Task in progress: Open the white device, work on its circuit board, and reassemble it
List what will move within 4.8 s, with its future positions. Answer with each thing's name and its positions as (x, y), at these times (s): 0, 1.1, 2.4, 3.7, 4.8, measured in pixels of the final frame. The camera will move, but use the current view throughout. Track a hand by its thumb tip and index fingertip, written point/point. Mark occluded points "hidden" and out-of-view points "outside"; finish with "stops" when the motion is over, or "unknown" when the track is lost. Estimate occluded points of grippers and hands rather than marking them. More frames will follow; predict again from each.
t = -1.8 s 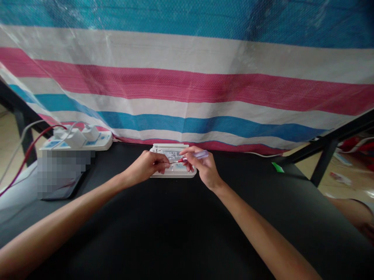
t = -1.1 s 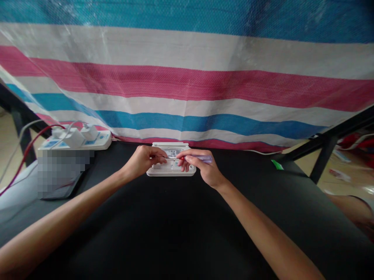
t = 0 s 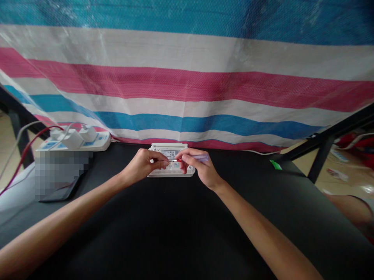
left hand: (168, 164)/(168, 165) (168, 158)/(166, 163) (170, 162)/(169, 158) (170, 165)/(171, 158) (169, 161)/(172, 149)
right hand: (182, 155)/(176, 159) (190, 151)/(181, 159) (189, 150)/(181, 159) (187, 151)/(180, 161) (187, 148)/(179, 160)

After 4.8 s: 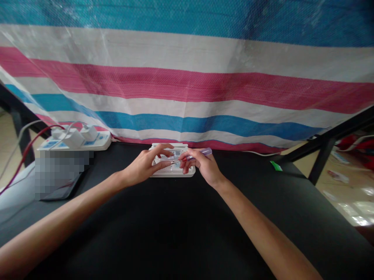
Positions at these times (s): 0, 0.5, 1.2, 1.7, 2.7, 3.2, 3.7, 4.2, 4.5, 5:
purple and red screwdriver: (196, 155) (202, 137) (198, 137) (195, 138) (194, 140) (194, 141) (194, 142) stops
tiny dark screw: (173, 161) (190, 148) (188, 151) hidden hidden hidden hidden hidden hidden hidden
left hand: (170, 161)/(172, 149) (170, 172)/(172, 155) (171, 173)/(172, 155) (177, 159)/(172, 153) stops
right hand: (187, 148)/(180, 160) (194, 133)/(195, 142) (192, 135)/(191, 143) (186, 138)/(189, 146) (190, 126)/(185, 139) (190, 125)/(185, 138) (192, 130)/(186, 138) (192, 131)/(187, 135) (192, 131)/(187, 135) (192, 135)/(185, 136)

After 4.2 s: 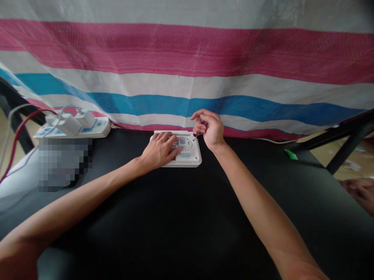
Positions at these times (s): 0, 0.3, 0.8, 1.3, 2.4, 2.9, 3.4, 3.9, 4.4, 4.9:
right hand: (199, 115)/(193, 120) (200, 115)/(193, 119) (199, 120)/(191, 121) (197, 124)/(198, 126) (197, 127)/(193, 124) (196, 126)/(194, 122) (196, 126)/(193, 122) (194, 128)/(193, 129) (195, 128)/(191, 121) (197, 129)/(193, 116)

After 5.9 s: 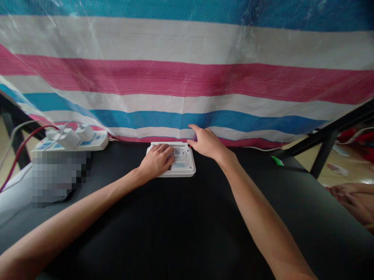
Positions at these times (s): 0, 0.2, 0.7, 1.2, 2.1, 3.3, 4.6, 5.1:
right hand: (189, 140)/(188, 126) (190, 140)/(187, 128) (190, 141)/(188, 130) (189, 139)/(187, 130) (189, 142)/(187, 132) (186, 139)/(186, 133) (188, 141)/(187, 134) (187, 143)/(183, 133)

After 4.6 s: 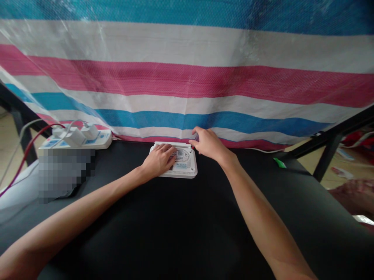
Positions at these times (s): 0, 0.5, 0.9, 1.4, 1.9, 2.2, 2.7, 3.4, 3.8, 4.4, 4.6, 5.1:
right hand: (190, 141)/(189, 134) (189, 143)/(185, 133) (188, 142)/(187, 134) (190, 143)/(184, 133) (190, 142)/(186, 135) (191, 143)/(188, 137) (191, 143)/(186, 136) (189, 142)/(188, 133) (189, 142)/(188, 135) (188, 141)/(188, 137) (191, 142)/(186, 134) (185, 139)/(192, 147)

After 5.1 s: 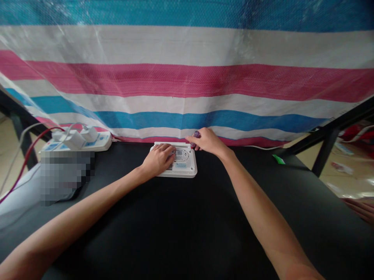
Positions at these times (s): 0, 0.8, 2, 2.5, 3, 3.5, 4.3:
purple and red screwdriver: (195, 138) (194, 134) (194, 134) (192, 135) (193, 134) (194, 135) (202, 144)
tiny dark screw: hidden hidden hidden (169, 151) (170, 151) (172, 151) (191, 162)
left hand: (175, 154)/(176, 151) (175, 147)/(174, 151) (141, 162)/(143, 164) (165, 151)/(168, 153) (167, 153)/(169, 154) (169, 152)/(169, 154) (175, 158)/(176, 153)
right hand: (185, 139)/(191, 146) (183, 130)/(184, 136) (183, 132)/(183, 136) (185, 131)/(182, 135) (183, 133)/(182, 137) (183, 135)/(180, 139) (187, 150)/(190, 153)

